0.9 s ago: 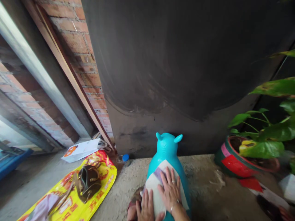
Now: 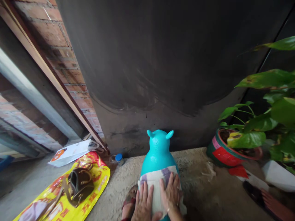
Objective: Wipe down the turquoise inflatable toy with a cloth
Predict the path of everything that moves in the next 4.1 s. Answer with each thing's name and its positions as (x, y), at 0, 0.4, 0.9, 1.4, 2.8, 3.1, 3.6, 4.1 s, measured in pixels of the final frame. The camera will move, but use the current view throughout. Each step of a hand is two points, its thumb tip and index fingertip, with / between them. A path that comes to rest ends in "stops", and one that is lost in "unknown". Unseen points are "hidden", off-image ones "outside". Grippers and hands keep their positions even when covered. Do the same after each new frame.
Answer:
white cloth with purple stripes: (159, 190) (159, 177) (160, 173) (161, 169) (159, 158) (159, 158) (161, 178) (160, 193)
left hand: (157, 212)/(151, 188) (160, 197)/(153, 176) unknown
right hand: (162, 179)/(172, 173) (164, 170)/(172, 166) unknown

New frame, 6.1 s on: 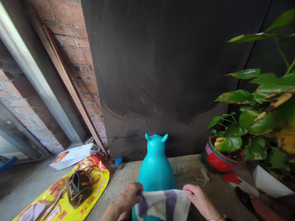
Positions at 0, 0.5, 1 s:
white cloth with purple stripes: (164, 204) (160, 164) (156, 189)
left hand: (139, 201)/(143, 196) (136, 159)/(138, 159) (135, 199)/(140, 192)
right hand: (185, 193)/(186, 199) (183, 159)/(179, 159) (172, 211)/(170, 203)

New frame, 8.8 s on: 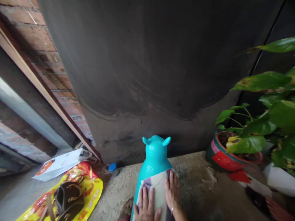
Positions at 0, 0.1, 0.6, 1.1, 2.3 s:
white cloth with purple stripes: (158, 194) (159, 190) (158, 192) (157, 203) (155, 209)
left hand: (155, 210)/(151, 191) (157, 202)/(153, 184) (159, 201)/(158, 181) (155, 220)/(155, 199) outside/(147, 205)
right hand: (168, 182)/(167, 173) (167, 172)/(167, 165) (173, 188)/(170, 183) (162, 208)/(168, 194) (160, 199)/(165, 186)

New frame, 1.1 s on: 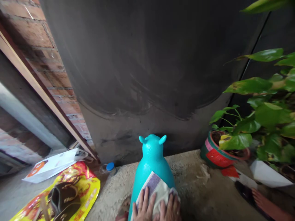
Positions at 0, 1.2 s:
left hand: (153, 214)/(154, 194) (150, 220)/(145, 200)
right hand: (160, 202)/(165, 189) (158, 194)/(163, 182)

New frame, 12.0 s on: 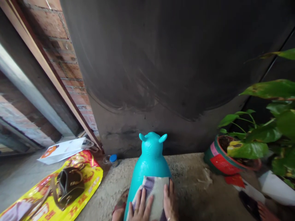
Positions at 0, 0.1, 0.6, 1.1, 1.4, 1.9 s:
white cloth with purple stripes: (155, 198) (155, 192) (154, 184) (152, 197) (150, 190) (149, 197)
right hand: (167, 186)/(167, 180) (166, 173)/(167, 169) (163, 169)/(165, 163) (158, 196)/(164, 186) (157, 183)/(163, 175) (153, 194)/(162, 184)

